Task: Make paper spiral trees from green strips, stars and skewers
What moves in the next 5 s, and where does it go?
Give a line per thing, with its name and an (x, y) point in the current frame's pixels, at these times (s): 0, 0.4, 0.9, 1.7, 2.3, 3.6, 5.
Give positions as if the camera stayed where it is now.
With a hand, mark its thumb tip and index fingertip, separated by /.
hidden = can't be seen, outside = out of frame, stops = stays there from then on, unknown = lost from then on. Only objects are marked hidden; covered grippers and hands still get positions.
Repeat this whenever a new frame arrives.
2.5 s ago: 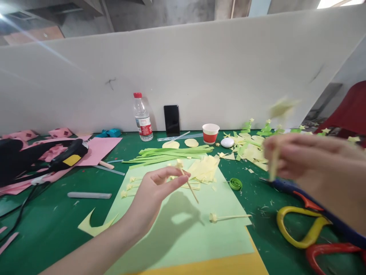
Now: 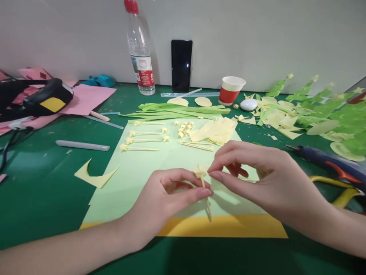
skewer with yellow paper star: (205, 192) (205, 191) (203, 189) (170, 103) hidden hidden hidden
left hand: (212, 191)/(207, 191) (212, 193)/(207, 196) (212, 192)/(208, 193) (199, 173)/(194, 206) (201, 182)/(194, 222) (121, 105)/(125, 110) (135, 123)/(136, 119)
right hand: (214, 171)/(212, 182) (225, 157)/(227, 169) (244, 144)/(248, 152) (176, 114)/(176, 121) (144, 129)/(147, 125) (150, 119)/(154, 116) unknown

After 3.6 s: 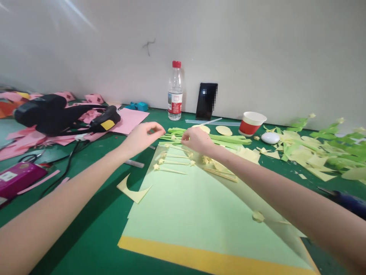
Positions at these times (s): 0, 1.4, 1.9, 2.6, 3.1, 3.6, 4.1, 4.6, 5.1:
green paper spiral tree with round base: hidden hidden hidden hidden hidden hidden hidden (336, 162) outside
left hand: (164, 132)/(165, 136) (168, 145)/(168, 141) (167, 141)/(167, 140) (164, 137)/(164, 138) (165, 132)/(164, 136) (245, 226)/(228, 240) (246, 238)/(228, 251) (245, 242)/(230, 258) (242, 239)/(231, 257)

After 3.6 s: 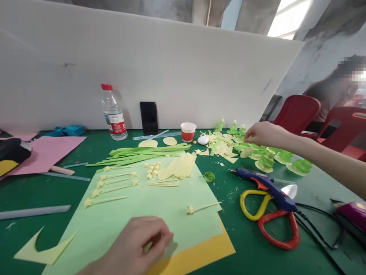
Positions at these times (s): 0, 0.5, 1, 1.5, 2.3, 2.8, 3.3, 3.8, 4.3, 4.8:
green paper spiral tree with round base: hidden hidden (240, 150) (243, 139) (209, 234) (189, 240) (167, 237) (163, 233) (169, 235) (171, 236)
left hand: (170, 231)/(160, 252) (173, 241)/(162, 263) (171, 245)/(163, 269) (170, 244)/(165, 267) (184, 199)/(192, 207) (188, 241)/(202, 225) (176, 226)/(176, 220) (171, 229)/(169, 238) (169, 239)/(176, 238) (167, 240)/(174, 241)
right hand: (243, 140)/(245, 140) (224, 142)/(227, 139) (225, 141)/(227, 139) (234, 115)/(234, 117) outside (193, 270)/(202, 264) (205, 255)/(211, 258) (163, 144)/(165, 140) (165, 144)/(167, 142) (165, 142)/(168, 140)

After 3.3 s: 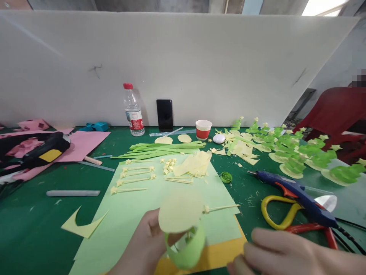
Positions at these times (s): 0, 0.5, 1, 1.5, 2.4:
left hand: (193, 221)/(192, 216) (189, 224)/(187, 232) (186, 233)/(193, 233) (184, 233)/(191, 236) (188, 235)/(180, 240)
right hand: (226, 255)/(230, 259) (178, 140)/(179, 137) (180, 140)/(181, 138) (180, 138)/(182, 137) (181, 135)/(184, 133)

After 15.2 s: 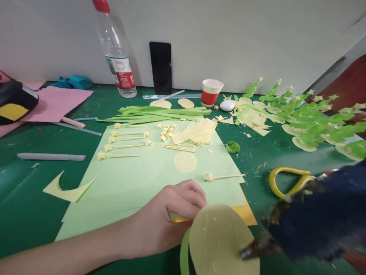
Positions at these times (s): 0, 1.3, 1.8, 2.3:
green paper spiral tree with round base: (217, 248) (218, 247) (210, 234) (215, 238)
left hand: (223, 241)/(216, 271) (225, 241)/(220, 271) (227, 228)/(202, 244) (224, 245)/(218, 252)

